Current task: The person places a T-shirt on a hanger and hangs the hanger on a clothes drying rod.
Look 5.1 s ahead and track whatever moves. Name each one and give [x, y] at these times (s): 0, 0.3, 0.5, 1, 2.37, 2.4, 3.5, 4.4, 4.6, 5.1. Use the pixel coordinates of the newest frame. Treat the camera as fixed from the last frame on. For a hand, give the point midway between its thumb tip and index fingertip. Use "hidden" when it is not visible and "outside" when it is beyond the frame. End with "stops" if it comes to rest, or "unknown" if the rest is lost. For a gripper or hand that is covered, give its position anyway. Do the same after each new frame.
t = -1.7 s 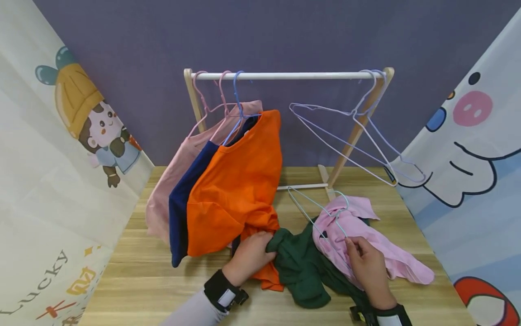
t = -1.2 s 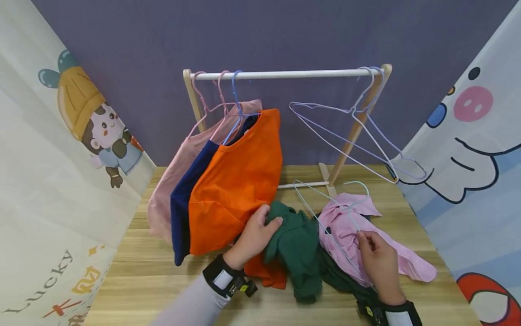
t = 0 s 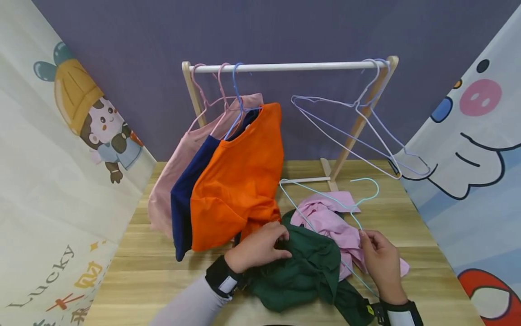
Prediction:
dark green T-shirt: [303, 269] [309, 267] [305, 266] [294, 263] [280, 268] [280, 267] [290, 271] [315, 281] stops
light pink T-shirt: [334, 225] [334, 225] [334, 225] [334, 225] [334, 225] [334, 225] [334, 225] [337, 239] [346, 240] [341, 236]
mint green wire hanger: [335, 222] [335, 222] [335, 222] [335, 222] [334, 222] [334, 222] [335, 223] [342, 224] [343, 223] [370, 216]
left hand: [293, 253] [289, 283] [274, 282] [259, 247] [257, 224] [261, 226] [283, 233] [296, 242] [304, 235] [308, 171]
right hand: [365, 235] [364, 235] [364, 235] [364, 236] [363, 235] [363, 235] [365, 237] [371, 238] [373, 238] [394, 234]

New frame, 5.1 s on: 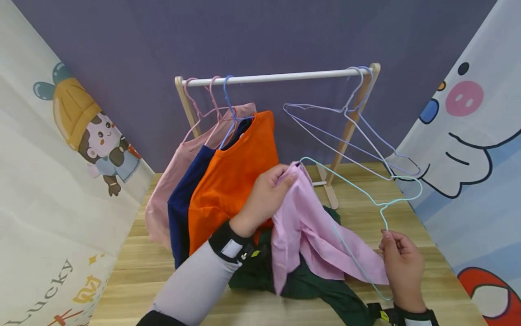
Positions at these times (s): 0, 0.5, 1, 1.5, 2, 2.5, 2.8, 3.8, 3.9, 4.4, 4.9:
light pink T-shirt: [313, 231] [288, 233] [265, 236] [258, 234] [253, 233] [253, 234] [255, 235] [268, 235] [267, 235] [259, 229] [262, 237]
mint green wire hanger: [364, 217] [368, 219] [349, 221] [344, 220] [352, 224] [342, 247] [338, 249] [306, 252] [301, 251] [295, 254] [287, 247]
right hand: [389, 235] [387, 235] [371, 238] [367, 238] [386, 245] [389, 264] [387, 267] [349, 262] [344, 261] [322, 264] [336, 246]

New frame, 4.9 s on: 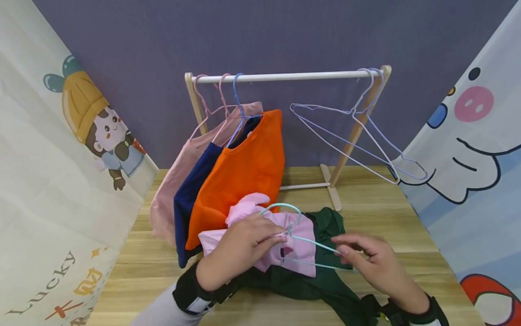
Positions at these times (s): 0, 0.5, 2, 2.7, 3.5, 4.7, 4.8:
light pink T-shirt: [269, 235] [269, 236] [278, 230] [299, 227] [296, 247] [305, 237] [306, 240]
mint green wire hanger: [293, 246] [274, 205] [261, 188] [280, 201] [298, 216] [327, 202] [326, 207]
left hand: [288, 240] [265, 207] [253, 196] [276, 208] [295, 220] [252, 211] [253, 213]
right hand: [342, 247] [337, 227] [350, 201] [385, 186] [319, 221] [370, 217] [371, 221]

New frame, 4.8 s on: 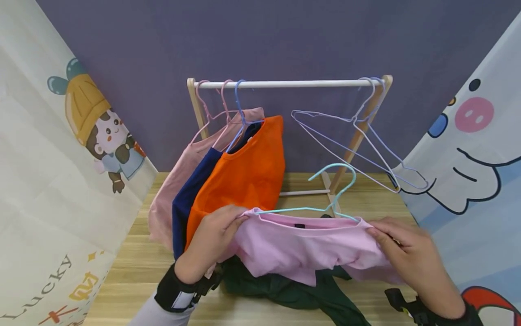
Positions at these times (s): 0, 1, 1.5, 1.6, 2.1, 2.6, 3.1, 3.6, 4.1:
light pink T-shirt: [305, 247] [306, 261] [330, 244] [343, 231] [332, 197] [294, 197] [274, 194] [265, 193] [267, 189]
mint green wire hanger: [326, 215] [311, 228] [372, 205] [387, 185] [355, 138] [315, 144] [283, 126] [270, 124] [271, 127]
left hand: [253, 219] [254, 221] [232, 205] [227, 201] [207, 184] [211, 185] stops
right hand: [371, 230] [377, 269] [439, 261] [449, 253] [386, 212] [318, 208] [277, 163] [258, 162] [254, 171]

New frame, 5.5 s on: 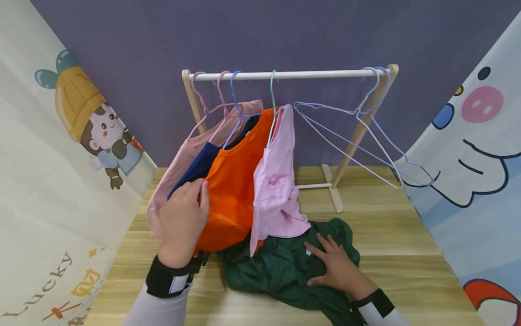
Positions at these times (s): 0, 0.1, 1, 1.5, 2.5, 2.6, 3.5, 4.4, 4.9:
pale lilac wire hanger: [353, 136] [353, 136] [353, 136] [350, 138] [343, 133] [341, 132] [328, 137] [335, 166] [329, 212]
right hand: [309, 265] [309, 266] [331, 213] [372, 145] [372, 148] [371, 147] [358, 157] [358, 191] [352, 227]

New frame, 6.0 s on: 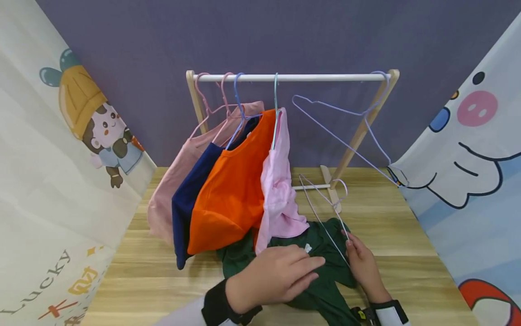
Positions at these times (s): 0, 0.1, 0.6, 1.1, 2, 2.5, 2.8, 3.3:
dark green T-shirt: [319, 272] [319, 272] [306, 269] [305, 268] [313, 271] [300, 261] [284, 258] [275, 249]
pale lilac wire hanger: [329, 216] [329, 217] [330, 218] [330, 218] [331, 218] [333, 215] [336, 216] [342, 216]
left hand: [323, 272] [326, 271] [302, 273] [298, 262] [307, 258] [298, 233] [276, 219] [251, 199]
right hand: [348, 238] [349, 238] [350, 239] [350, 240] [353, 239] [359, 238] [362, 240] [373, 242]

